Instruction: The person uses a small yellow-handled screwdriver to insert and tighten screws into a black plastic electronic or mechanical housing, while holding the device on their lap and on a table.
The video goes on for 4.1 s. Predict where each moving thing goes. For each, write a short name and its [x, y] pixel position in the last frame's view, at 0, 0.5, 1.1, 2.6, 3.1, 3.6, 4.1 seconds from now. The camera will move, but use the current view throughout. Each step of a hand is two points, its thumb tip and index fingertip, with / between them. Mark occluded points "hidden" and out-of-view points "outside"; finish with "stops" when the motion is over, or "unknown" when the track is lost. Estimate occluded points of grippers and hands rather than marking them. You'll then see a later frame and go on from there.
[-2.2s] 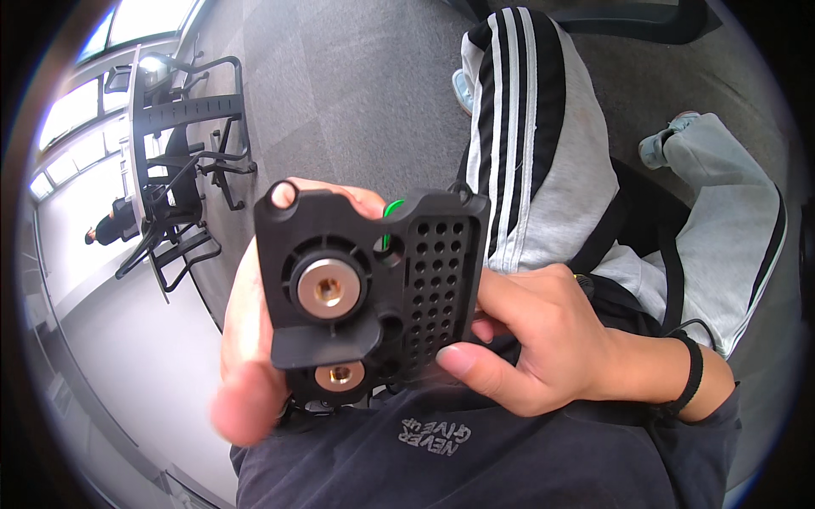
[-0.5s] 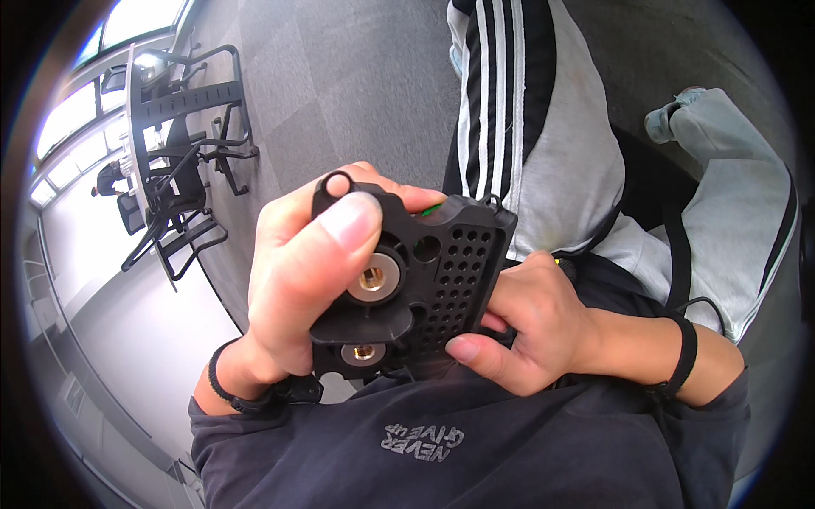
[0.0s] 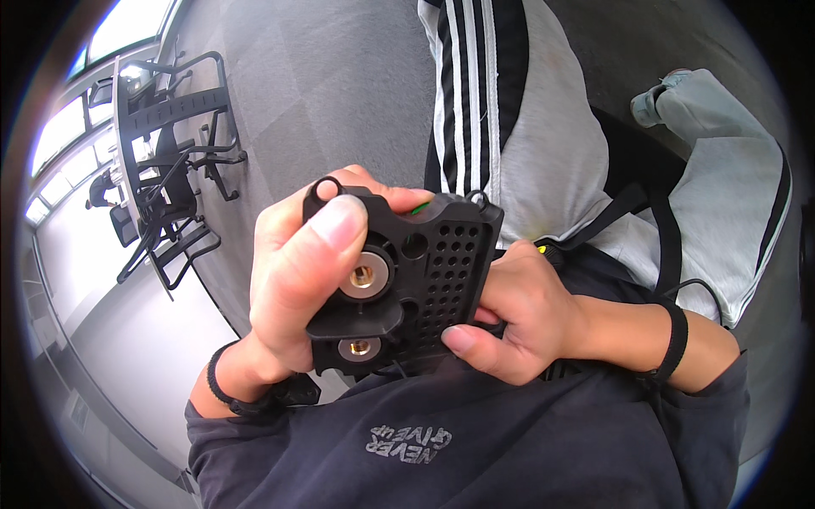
black plastic housing with green seal: [401, 280] [425, 283] [386, 274] [338, 229] [328, 242] [334, 251] [355, 235]
large black and yellow screwdriver: [545, 251] [551, 250] [542, 253] [447, 253] [417, 283] hidden hidden
left hand: [339, 218]/[418, 211] [339, 217]/[444, 205] [321, 246]/[390, 196] [264, 151]/[354, 156] [232, 158]/[324, 148] [195, 219]/[342, 154] [244, 155]/[368, 159]
right hand: [445, 340]/[469, 315] [466, 356]/[480, 327] [430, 323]/[459, 300] [440, 260]/[458, 257] [424, 296]/[451, 288] [408, 345]/[461, 288] [407, 310]/[465, 291]

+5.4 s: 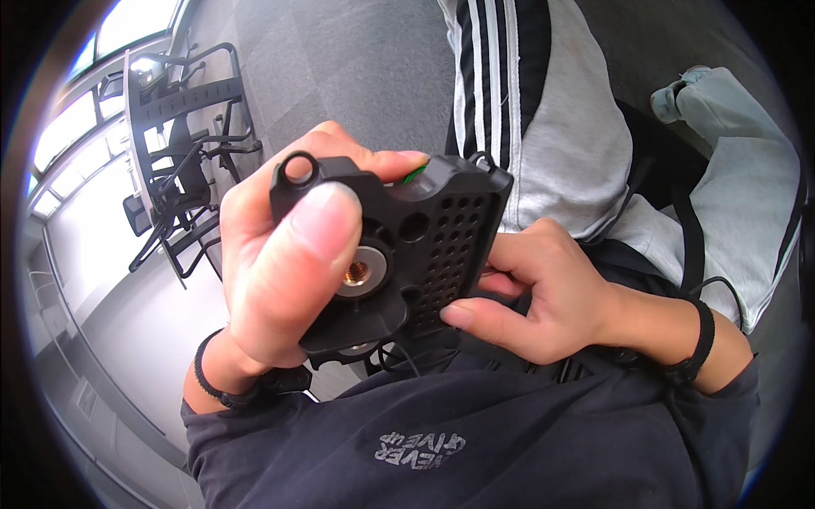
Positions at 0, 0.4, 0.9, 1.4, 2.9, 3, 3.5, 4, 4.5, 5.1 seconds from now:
black plastic housing with green seal: [392, 257] [418, 252] [381, 260] [382, 257] [405, 241] [409, 245] [407, 239] [412, 236] [427, 241] [450, 252]
left hand: [304, 216]/[403, 173] [329, 187]/[430, 175] [310, 235]/[393, 171] [278, 230]/[389, 172] [297, 154]/[419, 167] [296, 154]/[418, 165] [274, 148]/[421, 149] [268, 157]/[423, 148] [322, 167]/[453, 155] [349, 134]/[477, 173]
right hand: [451, 318]/[515, 299] [462, 331]/[520, 305] [440, 326]/[510, 304] [438, 326]/[507, 301] [460, 338]/[527, 309] [459, 338]/[528, 307] [458, 339]/[525, 299] [457, 332]/[530, 302] [466, 329]/[506, 300] [479, 340]/[505, 312]

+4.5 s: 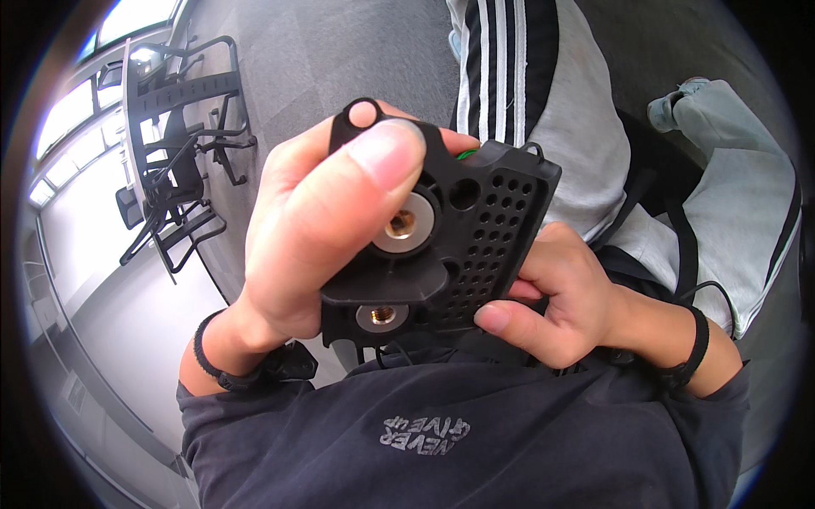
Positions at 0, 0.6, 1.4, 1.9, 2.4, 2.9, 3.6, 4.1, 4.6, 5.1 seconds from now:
black plastic housing with green seal: [439, 237] [460, 249] [480, 230] [472, 226] [477, 233] [484, 229] [476, 245] [383, 161] [373, 200] [408, 220]
large black and yellow screwdriver: hidden hidden hidden hidden hidden hidden hidden [566, 229] [566, 233] [557, 248]
left hand: [353, 153]/[468, 154] [375, 125]/[490, 173] [409, 94]/[510, 151] [385, 89]/[503, 149] [366, 86]/[505, 144] [307, 65]/[500, 110] [414, 113]/[480, 156] [374, 101]/[473, 98] [353, 142]/[463, 126] [344, 91]/[455, 133]
right hand: [471, 326]/[509, 299] [483, 337]/[507, 312] [495, 343]/[520, 308] [496, 345]/[520, 308] [505, 350]/[503, 304] [513, 351]/[520, 292] [515, 298]/[497, 232] [549, 241]/[561, 266] [567, 239]/[571, 271] [539, 256]/[554, 280]

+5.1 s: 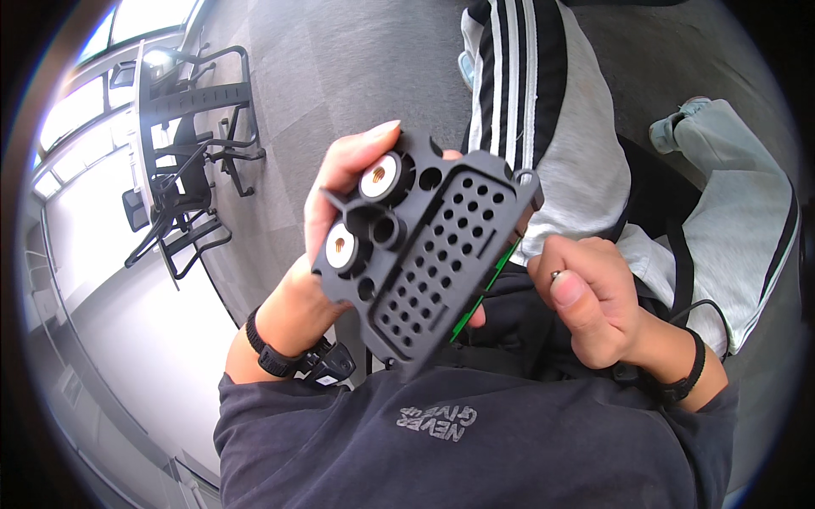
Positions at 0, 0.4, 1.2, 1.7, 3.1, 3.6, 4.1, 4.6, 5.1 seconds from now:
black plastic housing with green seal: [423, 248] [453, 278] [444, 255] [466, 269] [473, 269] [469, 277] [466, 267] [472, 271] [463, 253]
left hand: [365, 124]/[467, 168] [396, 163]/[489, 202] [546, 318]/[451, 199] [524, 264]/[474, 222] [544, 304]/[486, 233] [484, 210]/[494, 223] [464, 230]/[481, 201] [505, 264]/[478, 222] [446, 139]/[494, 197]
right hand: [541, 283]/[555, 303] [502, 348]/[534, 298] [482, 302]/[493, 285] [488, 316]/[505, 308] [495, 324]/[511, 321] [494, 331]/[516, 317] [497, 328]/[504, 301] [492, 321]/[526, 317] [508, 314]/[522, 305]

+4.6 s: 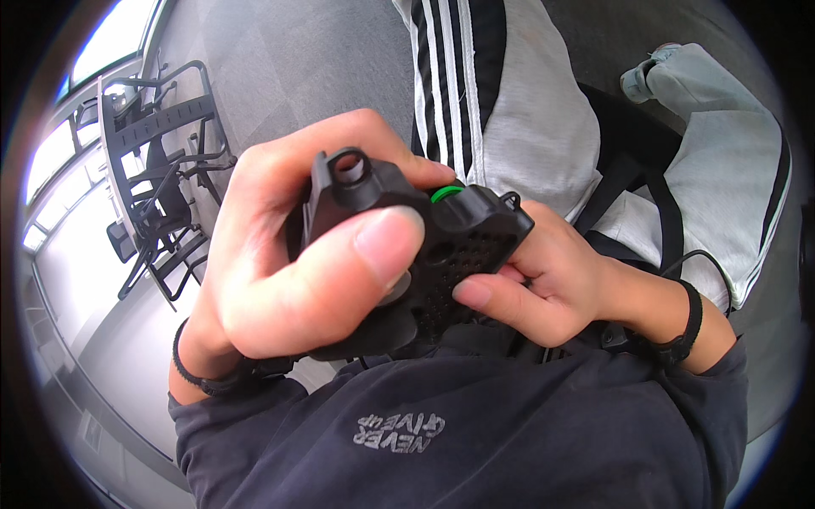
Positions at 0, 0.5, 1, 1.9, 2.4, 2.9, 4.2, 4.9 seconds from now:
black plastic housing with green seal: [414, 248] [402, 229] [420, 241] [457, 249] [458, 246] [381, 197] [473, 273] [474, 273]
left hand: [398, 237]/[416, 192] [339, 106]/[429, 162] [325, 114]/[441, 171] [333, 92]/[510, 176] [321, 77]/[500, 134] [351, 109]/[459, 122] [427, 160]/[483, 223] [423, 160]/[465, 214]
right hand: [451, 300]/[495, 290] [462, 292]/[488, 278] [476, 320]/[462, 257] [532, 301]/[494, 252] [551, 287]/[503, 255] [516, 254]/[525, 268] [590, 216]/[590, 258] [581, 200]/[608, 251]

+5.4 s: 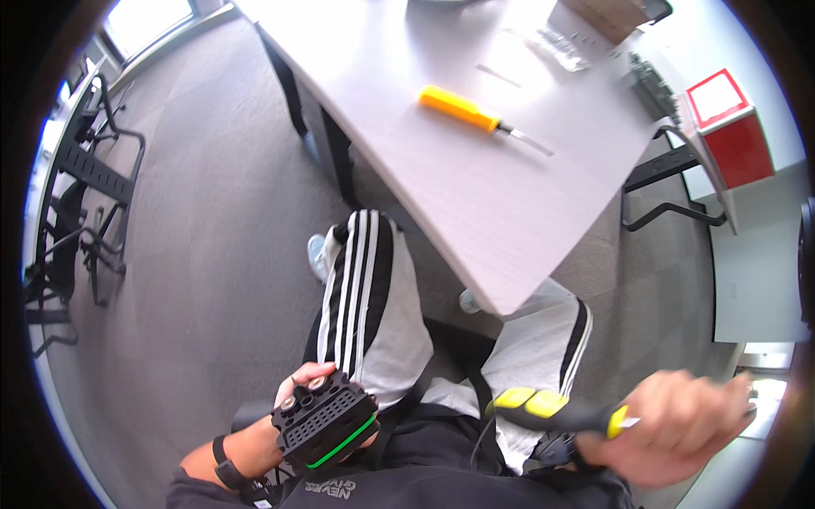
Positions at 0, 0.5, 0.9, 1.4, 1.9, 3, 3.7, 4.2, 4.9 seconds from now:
black plastic housing with green seal: [325, 422] [332, 402] [304, 422] [336, 392] [555, 144] [572, 143] stops
large black and yellow screwdriver: [592, 417] [623, 114] [586, 120] stops
small yellow screwdriver handle: [458, 108] [458, 108] [458, 108] [591, 120] [662, 168] [600, 348] [594, 307] [601, 314] [616, 319]
reversible metal screwdriver shaft with black collar: [516, 134] [516, 134] [516, 134] hidden hidden hidden [728, 274] [725, 293] [705, 302]
left hand: [324, 361]/[359, 394] [325, 342]/[374, 390] [291, 366]/[329, 403] [249, 314]/[332, 328] [508, 68]/[525, 108] [585, 376]/[585, 341] [597, 323]/[583, 309] [600, 343]/[588, 304] [600, 338]/[611, 312]
right hand: [755, 405]/[710, 438] [551, 87]/[546, 85] [546, 114]/[545, 100] [584, 131]/[587, 121] [643, 180]/[637, 162] [586, 363]/[603, 329] [717, 264]/[710, 261] [708, 298]/[700, 281] [677, 303]/[673, 295]

